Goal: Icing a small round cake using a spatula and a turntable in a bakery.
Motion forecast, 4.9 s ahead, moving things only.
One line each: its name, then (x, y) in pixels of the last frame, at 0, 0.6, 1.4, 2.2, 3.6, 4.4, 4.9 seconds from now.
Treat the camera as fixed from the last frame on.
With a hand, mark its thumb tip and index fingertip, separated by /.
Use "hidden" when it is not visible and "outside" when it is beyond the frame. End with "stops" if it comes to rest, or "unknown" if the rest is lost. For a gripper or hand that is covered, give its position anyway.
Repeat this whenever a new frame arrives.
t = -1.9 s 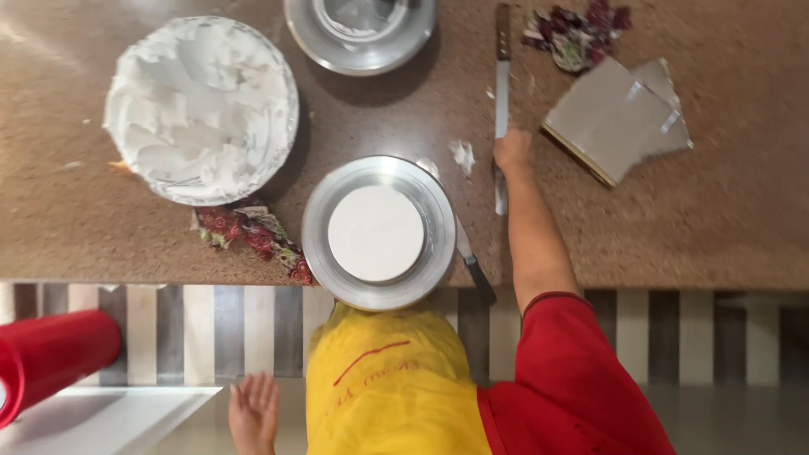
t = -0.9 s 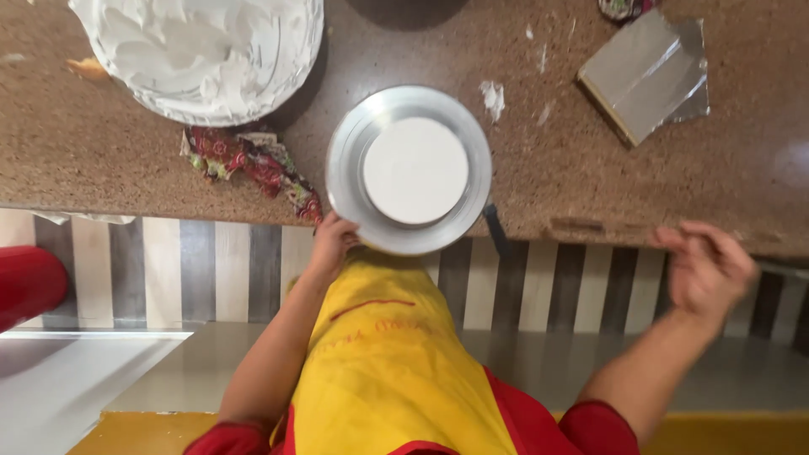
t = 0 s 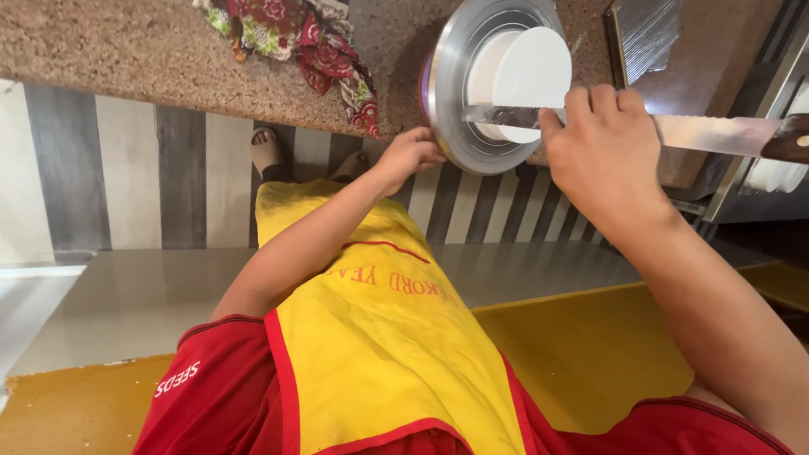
long serrated knife with wooden handle: (657, 130) (630, 117) (610, 116) (568, 168) (554, 109) (570, 51) (570, 51)
icing spatula with black handle: (562, 101) (562, 101) (562, 101) (562, 101) (562, 101) (565, 158) (588, 187)
red floral patterned cloth: (297, 44) (297, 44) (297, 44) (297, 44) (297, 44) (317, 73) (299, 54)
left hand: (434, 148)/(442, 135) (436, 123)/(438, 96) (417, 100)/(418, 72) (332, 65)/(337, 38) (392, 102)/(398, 102) (211, 63)/(234, 53) (230, 39)/(267, 25)
right hand: (564, 136)/(546, 110) (560, 122)/(549, 105) (560, 122)/(545, 102) (583, 190)/(568, 170) (562, 115)/(562, 108) (525, 160)/(535, 139) (486, 230)/(487, 201)

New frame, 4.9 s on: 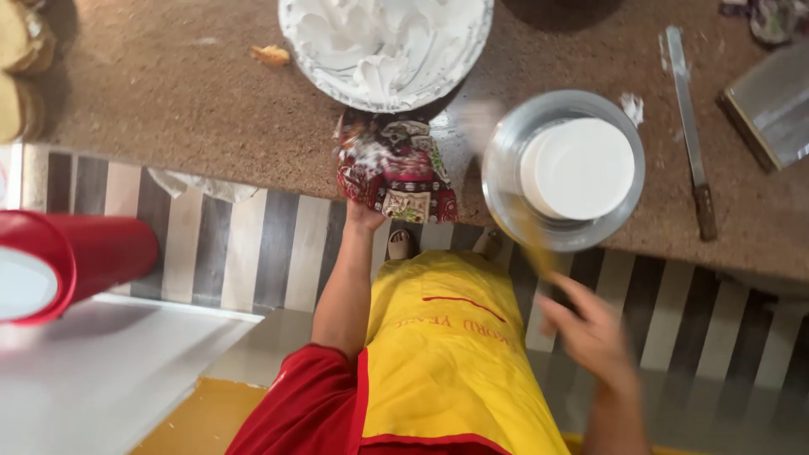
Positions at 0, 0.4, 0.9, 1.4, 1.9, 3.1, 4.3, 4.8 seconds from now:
icing spatula with black handle: (531, 240) (445, 225) (608, 363) (661, 304) (608, 256) (607, 256) (416, 146) (597, 334)
round metal cake turntable: (562, 171) (562, 171) (562, 171) (562, 171) (562, 171) (562, 171) (562, 171) (565, 150)
red floral patterned cloth: (394, 171) (394, 143) (399, 167) stops
left hand: (355, 168)/(380, 156) (395, 142)/(406, 136) (450, 172)/(451, 169) (526, 322)/(527, 316) (595, 310)/(605, 271) (603, 306)/(607, 275) (396, 250)/(406, 255) (491, 104)/(501, 111)
right hand: (546, 305)/(548, 277) (467, 257)/(465, 237) (607, 379)/(612, 367) (664, 325)/(667, 315) (619, 285)/(620, 267) (621, 286)/(623, 267) (426, 179)/(425, 150) (591, 328)/(607, 308)

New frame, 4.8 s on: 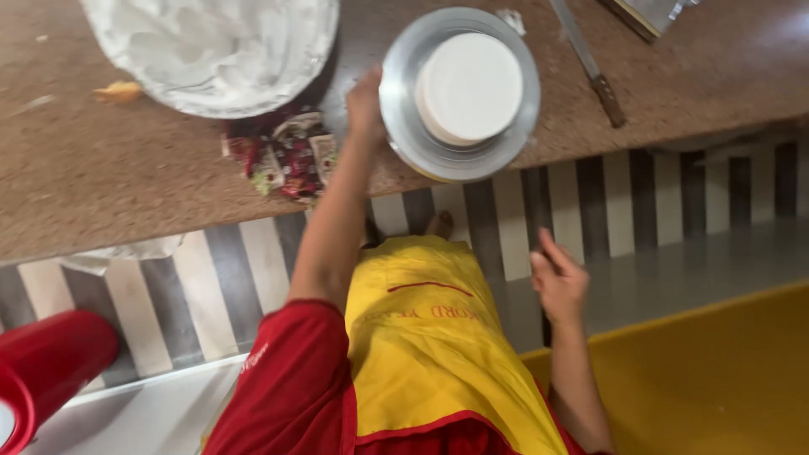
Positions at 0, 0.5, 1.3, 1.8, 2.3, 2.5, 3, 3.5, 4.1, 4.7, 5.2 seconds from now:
icing spatula with black handle: (544, 259) (555, 218) (539, 195) (536, 192) (535, 189) (534, 187) (532, 183) (530, 177) (527, 175) (482, 218) (293, 134)
round metal cake turntable: (459, 94) (480, 120) (480, 120) (480, 120) (480, 120) (480, 120) (480, 120) (480, 120) (480, 120) (481, 122) (489, 123)
left hand: (375, 68)/(388, 73) (478, 256)/(482, 249) (513, 248)/(536, 208) (511, 242)/(532, 204) (511, 239)/(530, 202) (510, 237)/(528, 201) (508, 235)/(526, 197) (507, 231)/(524, 193) (505, 229)/(520, 191) (448, 170)/(428, 142) (372, 241)/(374, 218)
right hand: (534, 256)/(543, 232) (554, 237)/(558, 218) (541, 209)/(537, 194) (537, 206)/(534, 191) (537, 203)/(533, 187) (535, 202)/(533, 186) (533, 199)/(531, 183) (531, 193)/(529, 177) (527, 191)/(527, 175) (503, 243)/(486, 226) (306, 158)/(294, 133)

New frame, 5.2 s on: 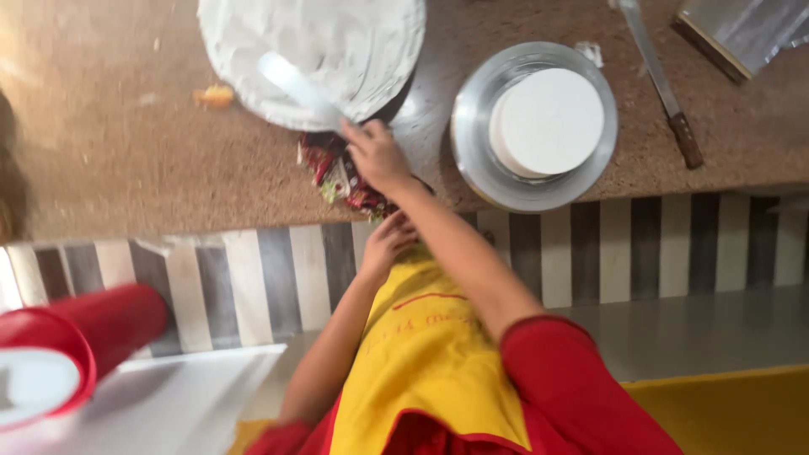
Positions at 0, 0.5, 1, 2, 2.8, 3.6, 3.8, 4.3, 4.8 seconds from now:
icing spatula with black handle: (339, 120) (521, 252) (636, 127) (705, 171) (415, 205) (801, 373) (738, 332) (624, 272) (617, 268)
left hand: (403, 234)/(407, 212) (413, 210)/(420, 192) (431, 136)/(441, 126) (363, 172)/(365, 158) (302, 142)/(301, 132) (492, 277)/(489, 274) (577, 288)/(575, 286) (581, 278)/(593, 244) (572, 274)/(583, 241)
right hand: (348, 145)/(340, 120) (529, 274)/(521, 278) (636, 137)/(648, 122) (674, 216)/(669, 193) (427, 238)/(425, 212) (792, 386)/outside (742, 336)/(735, 306) (617, 272)/(612, 255) (610, 267)/(603, 252)

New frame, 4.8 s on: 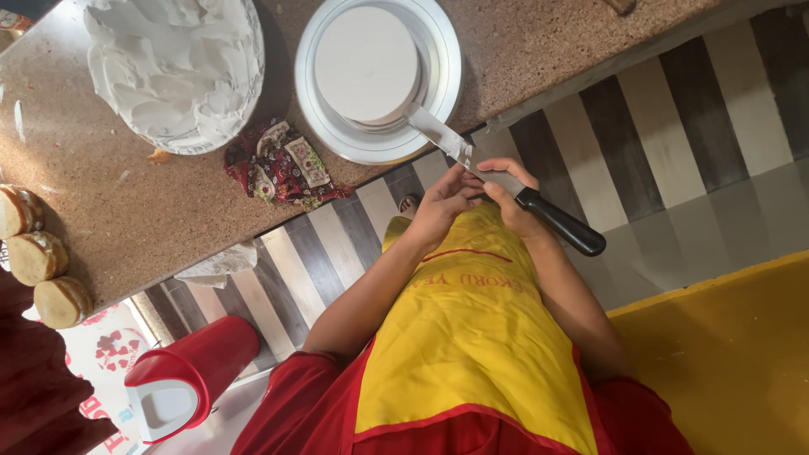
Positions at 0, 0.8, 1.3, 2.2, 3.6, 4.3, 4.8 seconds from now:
icing spatula with black handle: (502, 181) (732, 166) (695, 193) (719, 177) (468, 118) (443, 141) (456, 151)
square silver foil cake board: outside outside outside outside (281, 165) (300, 225) (294, 184)
left hand: (469, 204)/(475, 163) (432, 175)/(416, 150) outside outside (278, 190)/(300, 156) (299, 247)/(325, 206) (283, 239)/(296, 212)
right hand: (489, 183)/(483, 169) (697, 196)/(719, 185) (666, 209)/(681, 211) (692, 196)/(710, 194) (474, 131)/(469, 101) (449, 152)/(436, 127) (467, 169)/(459, 158)

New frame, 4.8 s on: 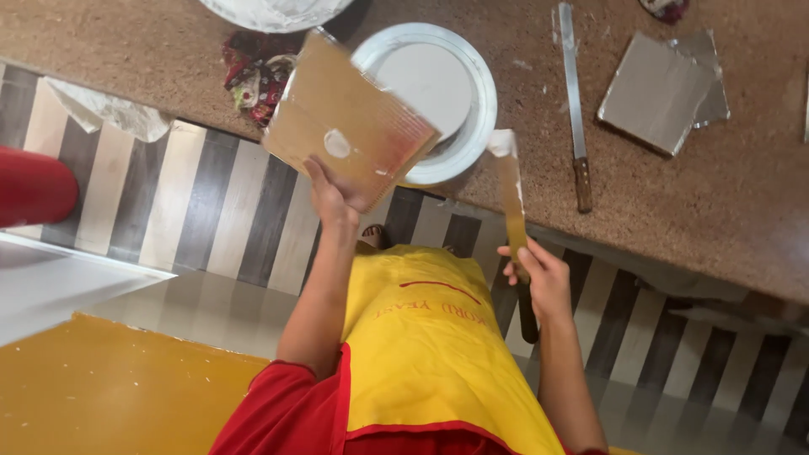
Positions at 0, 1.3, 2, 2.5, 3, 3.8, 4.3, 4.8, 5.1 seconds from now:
icing spatula with black handle: (516, 234) (464, 186) (519, 256) (652, 386) outside outside outside (793, 383) (635, 252)
small round white iced cake: (427, 88) (427, 88) (516, 173) (654, 288) outside outside outside hidden hidden
square silver foil cake board: (349, 123) (290, 120) (438, 133) (644, 292) outside outside outside hidden hidden
left hand: (308, 163)/(329, 147) (295, 154)/(333, 147) (389, 121)/(399, 133) (607, 230)/(605, 250) (801, 317)/(779, 330) outside outside (518, 218)/(523, 221) (346, 138)/(359, 120)
right hand: (515, 255)/(509, 239) (469, 183)/(460, 177) (526, 267)/(523, 250) (662, 390)/(651, 373) outside outside outside (793, 411)/(788, 387) (631, 274)/(642, 245)

